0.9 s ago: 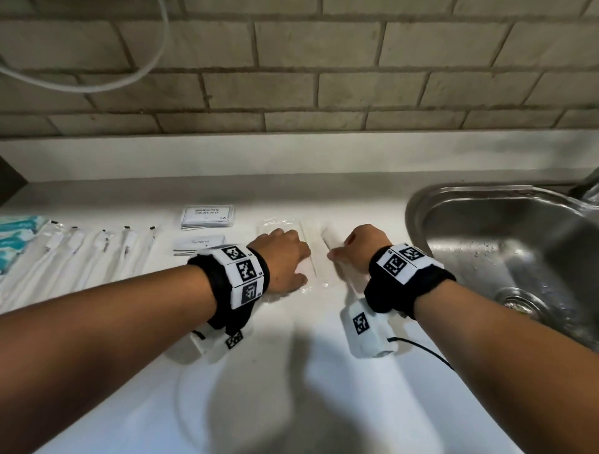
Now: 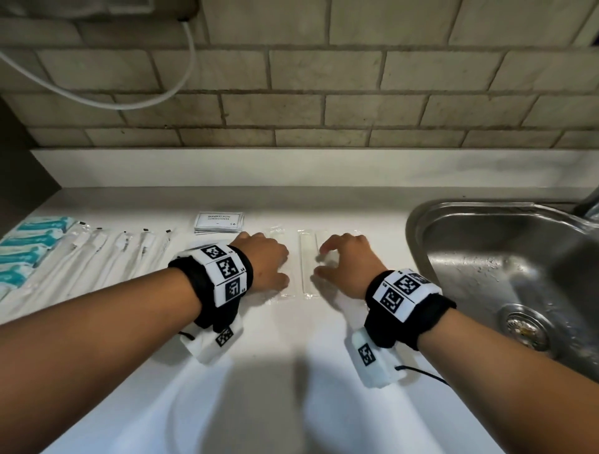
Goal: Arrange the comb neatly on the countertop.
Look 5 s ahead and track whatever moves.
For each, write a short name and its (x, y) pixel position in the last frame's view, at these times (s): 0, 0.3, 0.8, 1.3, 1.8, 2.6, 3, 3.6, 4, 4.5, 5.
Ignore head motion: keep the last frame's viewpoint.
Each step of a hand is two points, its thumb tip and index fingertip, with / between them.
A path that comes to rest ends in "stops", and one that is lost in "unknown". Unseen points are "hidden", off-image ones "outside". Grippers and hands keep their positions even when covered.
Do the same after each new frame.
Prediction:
white comb in clear wrapper: (358, 262) (358, 262) (358, 262) (358, 262) (358, 262) (358, 262) (358, 262) (359, 264) (346, 267) stops
left hand: (289, 280)/(274, 273) (274, 286)/(259, 275) (258, 289)/(249, 273) (262, 286)/(255, 266) (261, 289)/(252, 272) (311, 290)/(303, 264) (307, 293)/(296, 273) (333, 297)/(324, 269) (330, 297)/(327, 266) (332, 298)/(321, 270) (332, 300)/(318, 276)
right hand: (316, 267)/(320, 250) (285, 289)/(284, 276) (278, 292)/(280, 267) (276, 293)/(278, 267) (274, 294)/(278, 270) (325, 291)/(326, 283) (323, 293)/(320, 274) (356, 294)/(354, 286) (348, 293)/(346, 285) (340, 283)/(343, 275) (345, 302)/(346, 284)

